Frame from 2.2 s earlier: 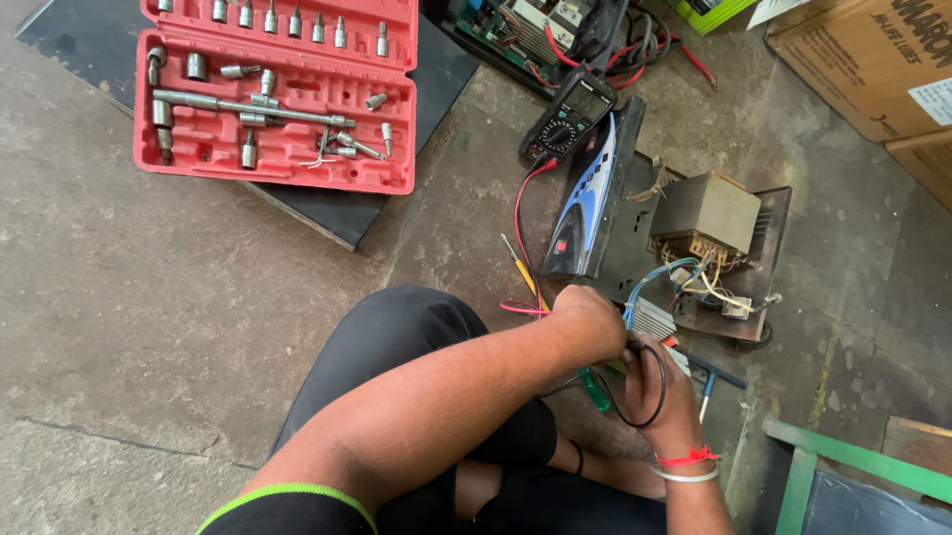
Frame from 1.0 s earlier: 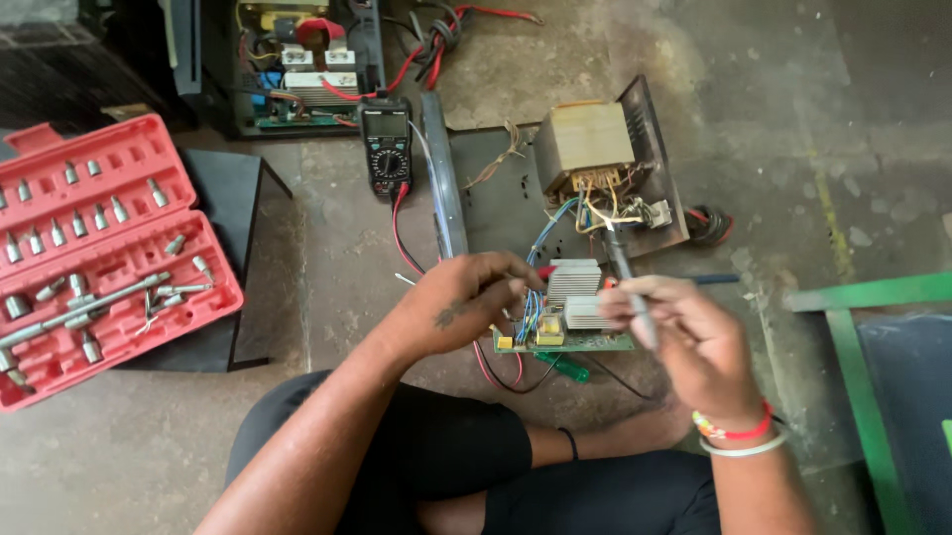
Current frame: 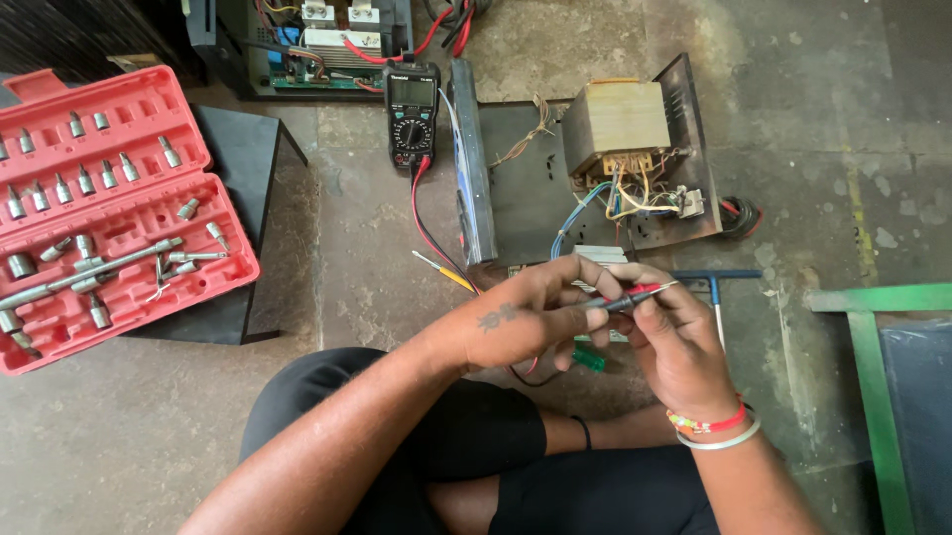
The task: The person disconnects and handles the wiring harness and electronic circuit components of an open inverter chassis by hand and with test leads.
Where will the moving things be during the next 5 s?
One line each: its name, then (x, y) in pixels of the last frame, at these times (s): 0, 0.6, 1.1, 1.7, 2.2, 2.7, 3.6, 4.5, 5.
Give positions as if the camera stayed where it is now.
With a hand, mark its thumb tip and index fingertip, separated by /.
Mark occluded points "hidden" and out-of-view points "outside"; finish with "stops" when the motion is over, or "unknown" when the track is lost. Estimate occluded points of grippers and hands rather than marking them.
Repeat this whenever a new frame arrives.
black multimeter test probe: (602, 305) (541, 282) hidden hidden hidden hidden hidden hidden hidden
red multimeter test probe: (640, 291) (657, 348) (581, 347) (571, 346) (569, 347) (568, 346) (567, 346) (596, 350) (639, 327)
left hand: (599, 316)/(608, 296) (540, 296)/(524, 302) (496, 328)/(489, 324) (497, 328)/(490, 323) (499, 331)/(492, 322) (500, 332)/(494, 322) (501, 336)/(495, 325) stops
right hand: (646, 301)/(616, 271) (655, 325)/(622, 321) (572, 357)/(581, 342) (563, 355)/(571, 342) (561, 356)/(569, 343) (561, 355)/(570, 344) (559, 356)/(569, 344) (591, 357)/(600, 353) (630, 331)/(648, 341)

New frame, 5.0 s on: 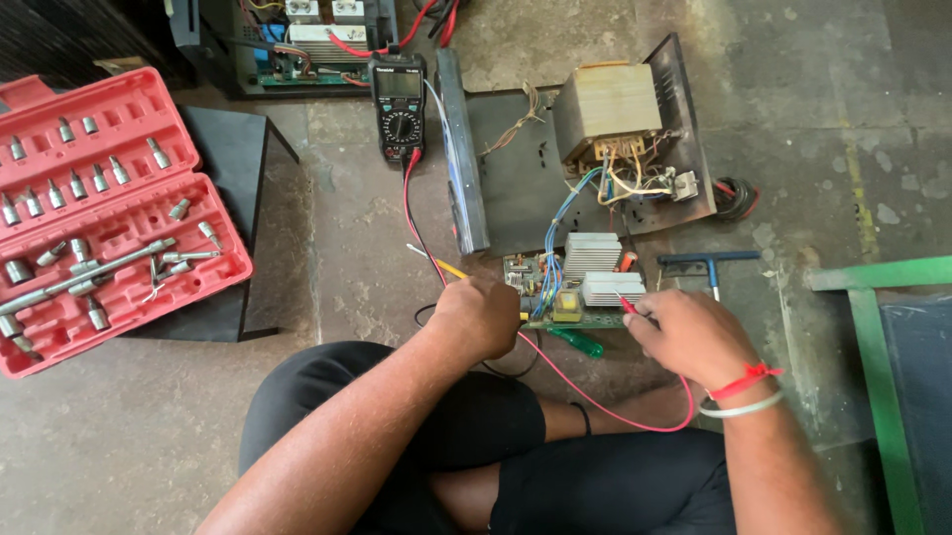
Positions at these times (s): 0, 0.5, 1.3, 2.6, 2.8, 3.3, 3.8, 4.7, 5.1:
red multimeter test probe: (637, 314) (638, 314) (660, 301) (612, 323) (606, 322) (626, 336) (733, 261) (718, 242) (719, 242)
left hand: (505, 324)/(497, 318) (497, 327)/(493, 318) (500, 328)/(495, 320) (505, 328)/(495, 319) (500, 328)/(496, 321) (502, 327)/(495, 319) (713, 346)/(726, 314) (707, 373)/(727, 345) (707, 373)/(723, 344)
right hand: (628, 318)/(647, 327) (629, 319)/(645, 325) (649, 304)/(651, 287) (612, 340)/(626, 337) (612, 335)/(625, 342) (626, 343)/(643, 350) (721, 271)/(718, 264) (709, 251)/(707, 242) (710, 249)/(711, 238)

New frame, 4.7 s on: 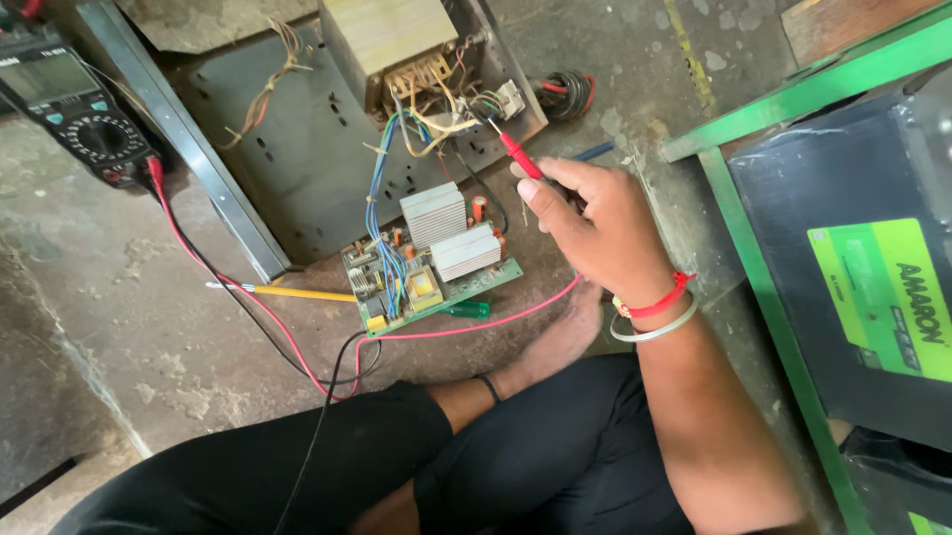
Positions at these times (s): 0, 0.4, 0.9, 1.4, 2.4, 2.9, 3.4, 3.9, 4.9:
black multimeter test probe: hidden hidden (368, 161) (371, 139) (367, 140) (370, 139) (362, 144) (378, 138) (375, 144)
red multimeter test probe: (534, 172) (535, 173) (528, 149) (551, 150) (515, 171) (509, 172) (510, 173) (505, 174) (493, 181)
left hand: (584, 292)/(594, 259) (582, 296)/(588, 262) (367, 172)/(364, 146) (369, 157)/(365, 133) (368, 156)/(364, 122) (367, 157)/(365, 125) (354, 157)/(354, 133) (376, 157)/(370, 130) (374, 159)/(367, 135)
right hand: (525, 190)/(526, 173) (525, 187)/(528, 168) (532, 164)/(537, 138) (559, 161)/(551, 130) (526, 184)/(516, 150) (519, 191)/(511, 153) (520, 191)/(513, 154) (517, 200)/(511, 158) (502, 212)/(504, 168)

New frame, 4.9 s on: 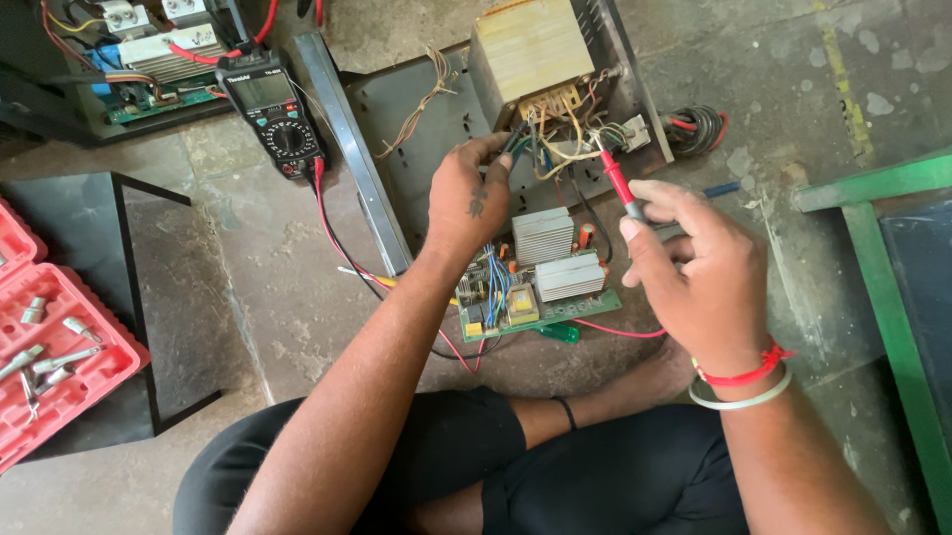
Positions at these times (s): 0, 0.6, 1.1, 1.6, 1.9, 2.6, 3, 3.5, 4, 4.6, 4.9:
black multimeter test probe: (507, 147) (508, 143) (491, 146) (464, 151) (470, 160) (552, 182) (601, 196) (606, 162) (605, 163) (617, 160) (620, 163)
red multimeter test probe: (625, 195) (621, 195) (526, 381) (551, 375) (550, 382) (695, 187) (649, 179) (646, 172) stops
left hand: (504, 160)/(501, 138) (504, 159)/(500, 136) (485, 162)/(490, 145) (460, 164)/(451, 160) (463, 169)/(455, 167) (513, 196)/(514, 187) (594, 204)/(597, 200) (609, 180)/(610, 175) (608, 177)/(607, 167) (622, 177)/(625, 164) (624, 178)/(625, 163)
right hand: (629, 226)/(638, 184) (622, 225)/(630, 180) (550, 390)/(551, 365) (569, 389)/(569, 368) (573, 389)/(563, 377) (690, 198)/(693, 186) (656, 193)/(664, 177) (648, 188)/(658, 174) stops

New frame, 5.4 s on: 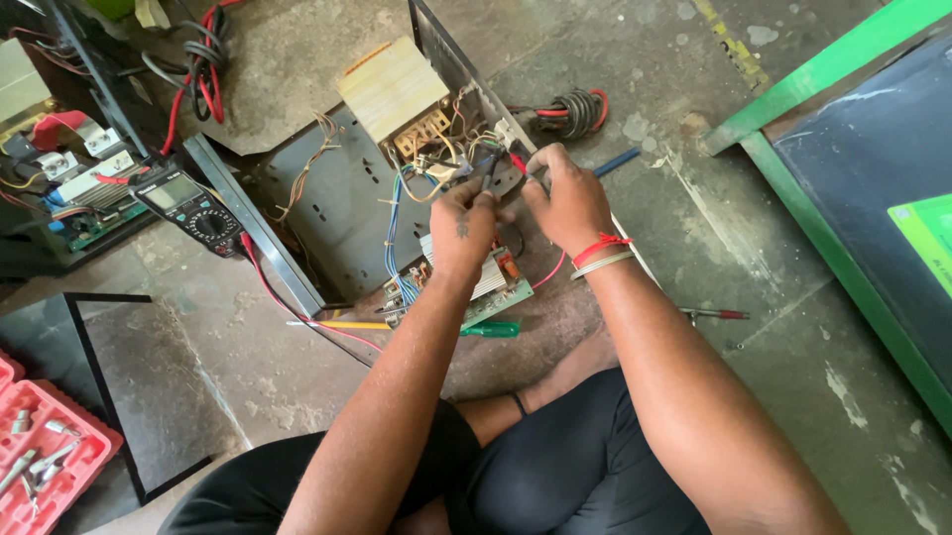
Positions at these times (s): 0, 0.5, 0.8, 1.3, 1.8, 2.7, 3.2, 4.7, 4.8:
black multimeter test probe: (488, 174) (486, 176) (486, 176) (487, 175) (485, 176) (486, 179) (482, 175) (425, 248) (379, 274)
red multimeter test probe: (525, 169) (524, 172) (523, 171) (524, 176) (525, 170) (528, 170) (525, 171) (515, 170) (507, 162)
left hand: (491, 186)/(487, 170) (489, 188)/(486, 170) (489, 189)/(485, 174) (487, 187)/(491, 170) (485, 188)/(484, 173) (483, 196)/(492, 188) (485, 187)/(491, 175) (411, 268)/(415, 249) (369, 280)/(375, 249)
right hand: (528, 184)/(537, 165) (527, 185)/(535, 166) (527, 186)/(534, 166) (528, 188)/(536, 169) (531, 175)/(535, 164) (534, 174)/(537, 170) (532, 179)/(534, 171) (523, 191)/(512, 181) (515, 191)/(501, 177)

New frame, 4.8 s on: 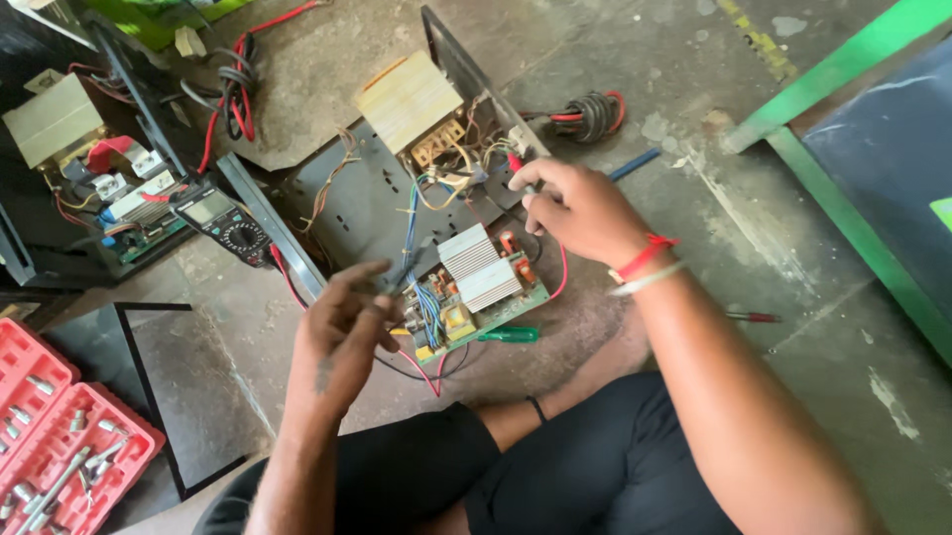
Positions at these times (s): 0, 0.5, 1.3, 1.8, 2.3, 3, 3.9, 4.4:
black multimeter test probe: (396, 284) (334, 260) (393, 269) (390, 268) (415, 291) (405, 260) stops
red multimeter test probe: (521, 172) (536, 161) (480, 241) (476, 249) (487, 259) (486, 266) (484, 269) (483, 277)
left hand: (386, 290)/(392, 259) (324, 290)/(339, 241) (396, 277)/(400, 253) (396, 272)/(400, 255) (415, 291)/(425, 283) (407, 270)/(411, 257) stops
right hand: (528, 201)/(515, 187) (542, 195)/(525, 149) (486, 250)/(478, 235) (482, 255)/(475, 242) (483, 264)/(483, 251) (485, 273)/(483, 261) (481, 271)/(483, 266) (484, 274)/(483, 269)

